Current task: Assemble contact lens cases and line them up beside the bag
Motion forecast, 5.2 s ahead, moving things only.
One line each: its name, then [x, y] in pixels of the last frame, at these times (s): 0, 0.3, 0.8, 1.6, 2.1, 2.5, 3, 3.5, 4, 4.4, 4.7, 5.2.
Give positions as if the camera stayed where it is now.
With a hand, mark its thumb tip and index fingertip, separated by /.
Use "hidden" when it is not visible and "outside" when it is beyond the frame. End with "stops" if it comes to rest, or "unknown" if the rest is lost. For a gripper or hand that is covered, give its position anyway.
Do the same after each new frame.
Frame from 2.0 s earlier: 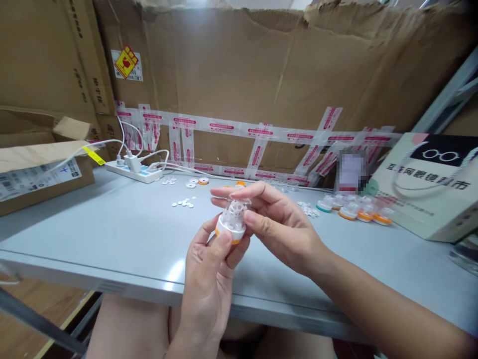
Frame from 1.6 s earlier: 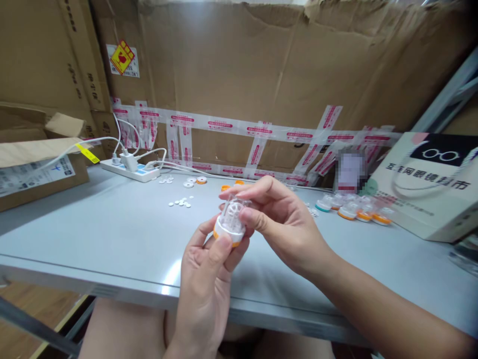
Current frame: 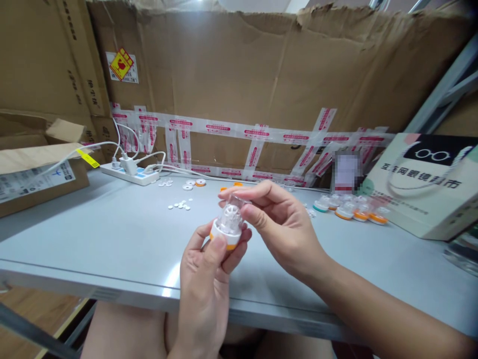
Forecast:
orange and white lens case with clear cup: [229, 224] [231, 223] [229, 223] [229, 223] [228, 223] [228, 225] [222, 221] [226, 220] [229, 226] [234, 232] stops
left hand: [223, 229]/[222, 222] [225, 231]/[222, 223] [227, 231]/[222, 222] [226, 230]/[223, 222] [226, 227]/[227, 224] [222, 226]/[228, 224] [211, 224]/[226, 224] [213, 227]/[223, 219] [223, 229]/[223, 225] [224, 231]/[232, 228] [222, 231]/[230, 229] [220, 232]/[226, 226]
right hand: [237, 207]/[239, 203] [239, 205]/[241, 204] [237, 211]/[239, 209] [232, 213]/[239, 205] [235, 205]/[242, 208] [233, 207]/[244, 210] [252, 179]/[236, 184] [223, 215]/[224, 198] [232, 227]/[220, 192] [236, 230]/[221, 212] [241, 229]/[234, 195] [238, 231]/[238, 210]

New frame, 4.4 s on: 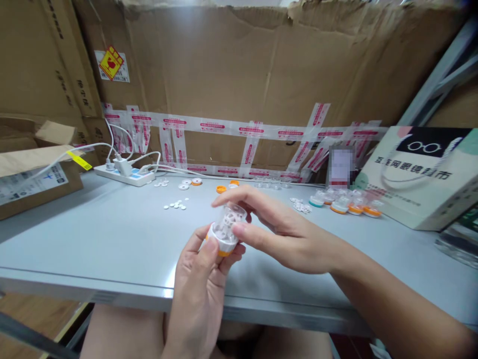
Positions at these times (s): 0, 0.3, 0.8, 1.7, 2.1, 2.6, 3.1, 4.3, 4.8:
orange and white lens case with clear cup: [226, 230] [223, 232] [221, 230] [220, 230] [220, 227] [219, 226] [221, 227] [212, 224] [253, 186]
left hand: [217, 230]/[225, 227] [214, 230]/[223, 227] [213, 231]/[219, 224] [211, 233]/[217, 223] [211, 230]/[217, 222] [215, 229]/[213, 222] [228, 237]/[212, 229] [222, 230]/[196, 221] [228, 229]/[201, 210]
right hand: [226, 229]/[213, 211] [231, 227]/[224, 193] [229, 229]/[229, 208] [225, 230]/[228, 213] [223, 219]/[231, 194] [219, 217]/[224, 181] [216, 223]/[221, 189] [204, 247]/[219, 210] [252, 197]/[264, 179]

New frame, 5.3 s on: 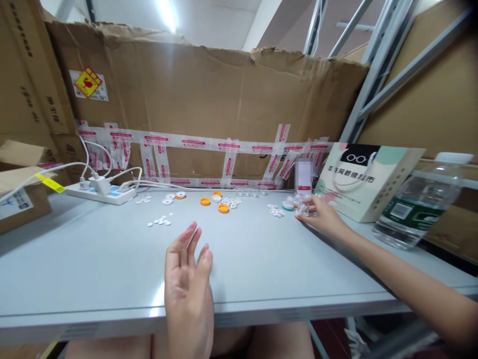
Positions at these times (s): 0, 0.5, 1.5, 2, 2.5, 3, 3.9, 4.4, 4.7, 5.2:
round white lens case housing: hidden hidden hidden hidden [170, 199] [209, 235] [214, 245] [210, 248] stops
left hand: [208, 248]/[193, 233] [207, 252]/[202, 239] [148, 199]/[147, 193] [209, 246]/[209, 248] [174, 198]/[171, 193] [212, 240]/[211, 231] [153, 216]/[153, 213] [136, 213]/[136, 214] [139, 220]/[140, 217] [145, 218]/[141, 218]
right hand: [298, 215]/[304, 207] [293, 210]/[299, 201] [228, 218]/[225, 218] [227, 222]/[225, 221] [227, 221]/[225, 221] [226, 221]/[224, 222] [216, 256]/[211, 242] [213, 263]/[207, 246] stops

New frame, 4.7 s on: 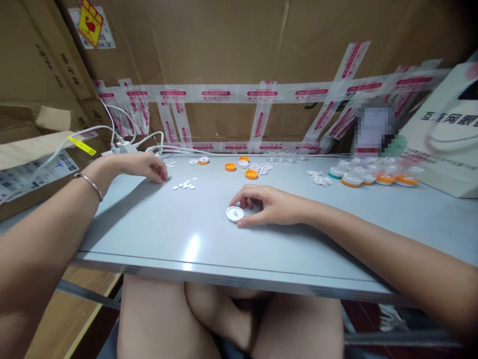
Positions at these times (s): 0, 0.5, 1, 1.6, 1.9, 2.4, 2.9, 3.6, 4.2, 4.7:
round white lens case housing: [235, 213] [235, 213] [234, 212] [235, 213] [233, 215] [231, 216] [230, 219] [229, 219] stops
small white gear: hidden [168, 179] [218, 189] [234, 208] hidden hidden hidden hidden hidden hidden
left hand: [162, 184]/[164, 181] [167, 182]/[164, 182] [213, 187]/[211, 191] [232, 208]/[232, 213] [224, 225]/[237, 214] [228, 236]/[240, 220] [227, 237]/[239, 224] [226, 233]/[236, 220] [226, 233]/[237, 221] [195, 214]/[202, 206]
right hand: [236, 228]/[231, 211] [236, 228]/[231, 211] [237, 224]/[232, 209] [237, 224]/[232, 212] [236, 226]/[230, 213] [233, 227]/[223, 214] [234, 225]/[226, 209] [235, 223]/[231, 221] [235, 225]/[229, 226] [233, 223]/[230, 221]

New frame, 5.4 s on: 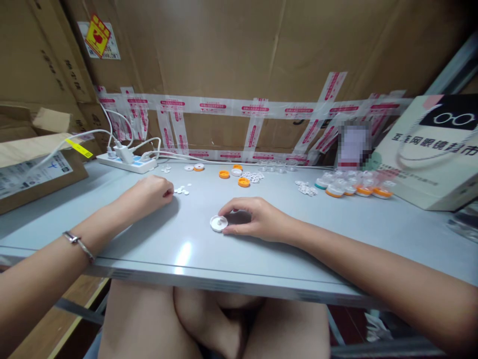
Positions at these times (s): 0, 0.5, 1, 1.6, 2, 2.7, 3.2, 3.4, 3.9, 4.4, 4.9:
small white gear: [174, 193] [218, 220] [216, 221] [217, 221] hidden hidden hidden hidden hidden hidden hidden
small white gear: hidden hidden hidden hidden hidden [186, 190] [213, 220] [214, 221] [214, 220] [215, 221] [218, 221]
left hand: [172, 197]/[172, 203] [218, 219]/[220, 226] [216, 218]/[214, 224] [209, 223]/[220, 227] [186, 202]/[191, 201] [187, 192]/[186, 195] [216, 221]/[212, 228] [215, 222]/[211, 228] [217, 223]/[209, 227] [219, 222]/[212, 223] [219, 221]/[216, 226]

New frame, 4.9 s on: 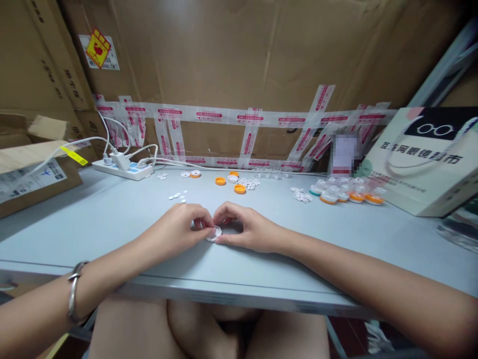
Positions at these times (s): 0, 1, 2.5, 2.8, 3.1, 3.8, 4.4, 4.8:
round white lens case housing: [214, 233] [224, 206] stops
orange lens case cap: [220, 181] [220, 178] [221, 202] [225, 205] stops
left hand: [215, 229]/[211, 235] [226, 181]/[225, 174] [214, 206]/[226, 197] [217, 210]/[230, 200] [219, 210]/[232, 197] [223, 207]/[232, 198] [217, 207]/[231, 197] [218, 207]/[231, 200]
right hand: [215, 244]/[214, 226] [226, 217]/[224, 201] [226, 215]/[218, 202] [226, 214]/[220, 204] [227, 213]/[223, 203] [227, 210]/[224, 197] [227, 211]/[222, 192] [226, 214]/[229, 198]

